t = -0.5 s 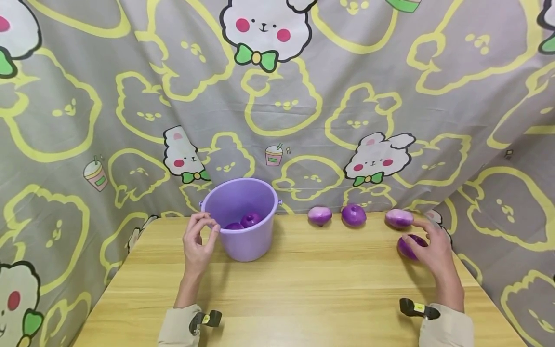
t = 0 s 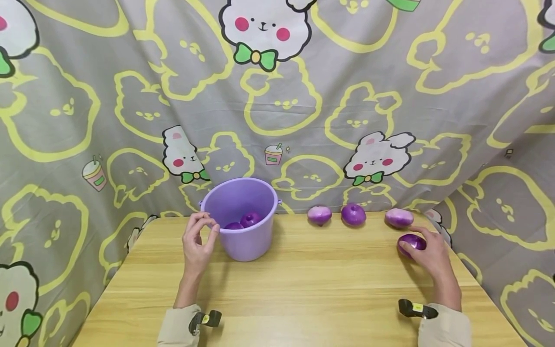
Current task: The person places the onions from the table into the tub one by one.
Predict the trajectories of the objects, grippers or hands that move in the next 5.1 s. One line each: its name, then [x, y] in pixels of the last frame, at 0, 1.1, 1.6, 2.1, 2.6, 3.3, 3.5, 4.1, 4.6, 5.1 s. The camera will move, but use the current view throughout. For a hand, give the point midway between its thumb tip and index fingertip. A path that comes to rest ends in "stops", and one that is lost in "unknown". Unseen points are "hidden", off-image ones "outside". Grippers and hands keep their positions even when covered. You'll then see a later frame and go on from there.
dark purple onion: [412, 245] [409, 245] [410, 244] [412, 239] [413, 234] [410, 228] [409, 226] [407, 222] [403, 219] [397, 216]
right hand: [409, 238] [405, 243] [405, 242] [408, 237] [409, 231] [406, 224] [405, 222] [404, 219] [397, 216] [391, 215]

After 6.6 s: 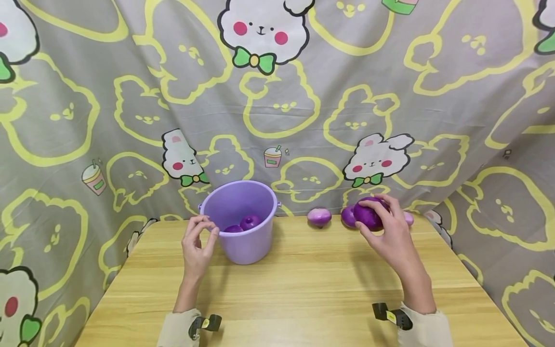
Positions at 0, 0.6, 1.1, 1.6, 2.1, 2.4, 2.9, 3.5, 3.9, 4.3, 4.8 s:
dark purple onion: [369, 214] [360, 215] [352, 216] [341, 213] [327, 212] [323, 210] [315, 209] [307, 208] [300, 207] [293, 205] [285, 205]
right hand: [362, 216] [353, 218] [344, 219] [333, 218] [318, 217] [313, 215] [305, 213] [297, 212] [290, 211] [283, 210] [274, 211]

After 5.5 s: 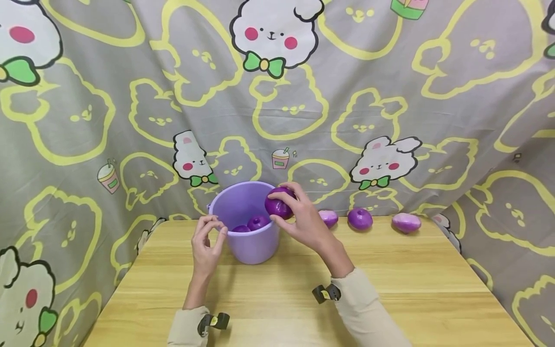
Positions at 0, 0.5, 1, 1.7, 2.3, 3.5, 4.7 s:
dark purple onion: [280, 204] [273, 205] [264, 207] [260, 210] [240, 228] stops
right hand: [270, 209] [263, 210] [253, 211] [249, 214] [250, 215] [272, 210] [303, 209]

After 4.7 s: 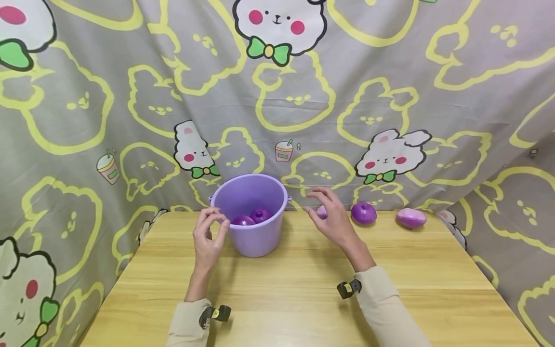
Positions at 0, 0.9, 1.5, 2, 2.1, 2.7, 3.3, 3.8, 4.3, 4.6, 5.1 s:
right hand: [307, 204] [317, 202] [320, 206] [320, 209] [320, 210] [320, 211] [320, 213] [319, 214] [321, 213] [322, 212] [324, 207]

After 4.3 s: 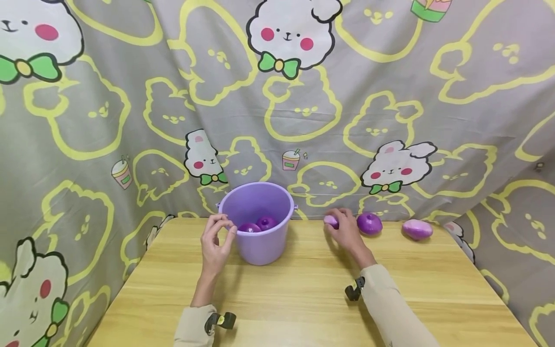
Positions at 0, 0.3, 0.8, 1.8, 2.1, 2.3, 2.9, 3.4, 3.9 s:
purple onion with pale patch: [333, 223] [333, 221] [335, 217] [337, 211] [339, 209] [340, 207] [339, 203] [339, 201] [334, 200]
right hand: [327, 221] [328, 220] [330, 215] [332, 209] [334, 208] [335, 207] [333, 204] [330, 203] [325, 203]

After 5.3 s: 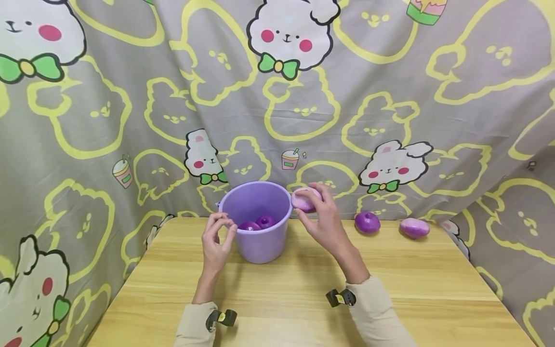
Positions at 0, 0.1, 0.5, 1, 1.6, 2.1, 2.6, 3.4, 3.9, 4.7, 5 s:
purple onion with pale patch: [306, 200] [304, 201] [299, 200] [291, 201] [281, 201] [274, 205] [272, 209] [271, 212] [272, 218] stops
right hand: [297, 203] [295, 204] [289, 204] [280, 205] [271, 205] [265, 212] [262, 214] [261, 217] [260, 217] [268, 218] [276, 216]

